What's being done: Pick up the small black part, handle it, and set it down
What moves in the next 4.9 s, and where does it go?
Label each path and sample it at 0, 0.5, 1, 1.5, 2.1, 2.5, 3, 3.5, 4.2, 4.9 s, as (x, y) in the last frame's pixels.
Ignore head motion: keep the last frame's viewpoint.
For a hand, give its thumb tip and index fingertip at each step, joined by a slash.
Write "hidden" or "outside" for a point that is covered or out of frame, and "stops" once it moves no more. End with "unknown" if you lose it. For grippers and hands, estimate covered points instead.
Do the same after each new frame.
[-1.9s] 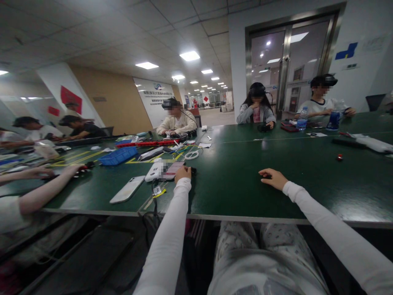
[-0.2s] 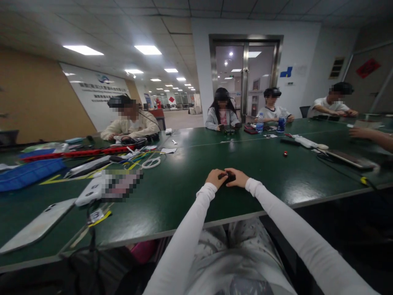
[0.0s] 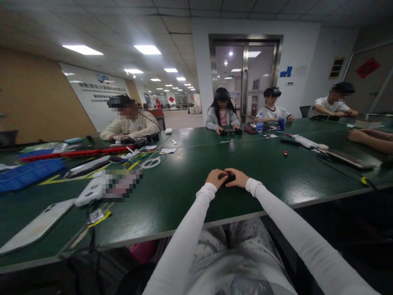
small black block part: (225, 176) (225, 175) (226, 175) (225, 177) (226, 178) (226, 177) (225, 178) (225, 178) (223, 176) (151, 185)
tiny dark clip: hidden hidden hidden hidden hidden hidden (213, 166) (189, 163) (166, 171) (142, 179)
left hand: (226, 177)/(227, 175) (226, 177)/(226, 174) (227, 177)/(227, 174) (227, 178)/(227, 176) (227, 178)/(227, 176) (226, 176)/(227, 174) (213, 165)/(213, 164) (191, 164)/(192, 164) (220, 175)/(221, 172) (148, 181)/(146, 181)

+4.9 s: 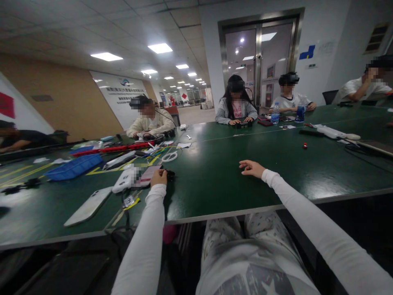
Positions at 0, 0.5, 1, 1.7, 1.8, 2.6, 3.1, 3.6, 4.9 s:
small black block part: (170, 175) (169, 176) (170, 175) (170, 175) (170, 175) (186, 173) (232, 170) (240, 168) (240, 168)
tiny dark clip: (161, 170) (161, 168) hidden hidden hidden hidden hidden hidden (229, 157)
left hand: (167, 172)/(165, 171) (164, 173)/(162, 172) (167, 173)/(164, 173) (169, 173)/(167, 173) (169, 173)/(167, 173) (184, 172)/(185, 170) (232, 170)/(233, 167) (242, 170)/(243, 165) (230, 159)/(229, 158)

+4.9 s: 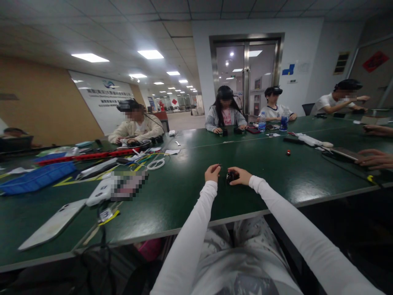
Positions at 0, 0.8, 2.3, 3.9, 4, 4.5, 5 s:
small black block part: (230, 176) (229, 176) (152, 187) (155, 186) (161, 185) (218, 176) (228, 177)
tiny dark clip: (219, 166) (215, 163) (145, 180) hidden hidden hidden hidden
left hand: (220, 168)/(219, 166) (217, 166)/(214, 165) (147, 186)/(145, 185) (154, 186)/(151, 185) (159, 185)/(156, 184) (216, 177)/(216, 174) (226, 179)/(227, 174)

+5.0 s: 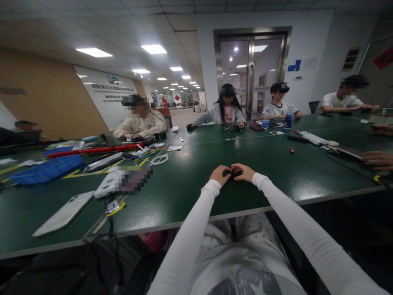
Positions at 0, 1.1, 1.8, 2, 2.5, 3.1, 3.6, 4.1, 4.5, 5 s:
left hand: (229, 175)/(230, 170) (229, 174)/(230, 170) (230, 174)/(229, 172) (229, 174)/(229, 172) (230, 174)/(231, 171) (231, 174)/(232, 172) (230, 174)/(231, 170) (232, 174)/(231, 172) (222, 163)/(221, 162) unknown

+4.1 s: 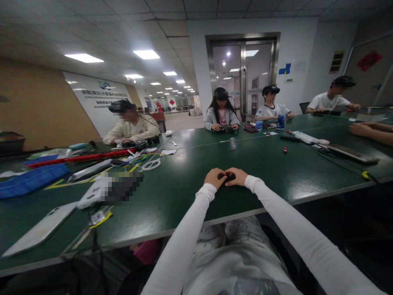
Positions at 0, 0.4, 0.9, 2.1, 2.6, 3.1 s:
small black block part: (226, 176) (223, 178) (222, 178) (141, 193) (134, 195) (137, 196)
left hand: (225, 177)/(225, 175) (215, 166)/(214, 165) unknown

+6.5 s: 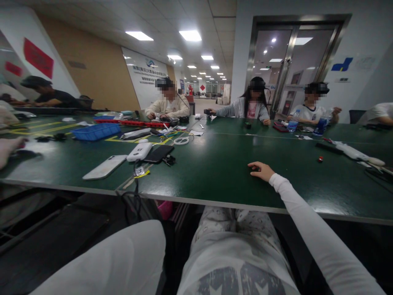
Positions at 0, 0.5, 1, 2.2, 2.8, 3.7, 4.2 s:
small black block part: (170, 161) (170, 161) (170, 161) (248, 161) (248, 163) stops
tiny dark clip: hidden hidden hidden hidden hidden (242, 157) (221, 147)

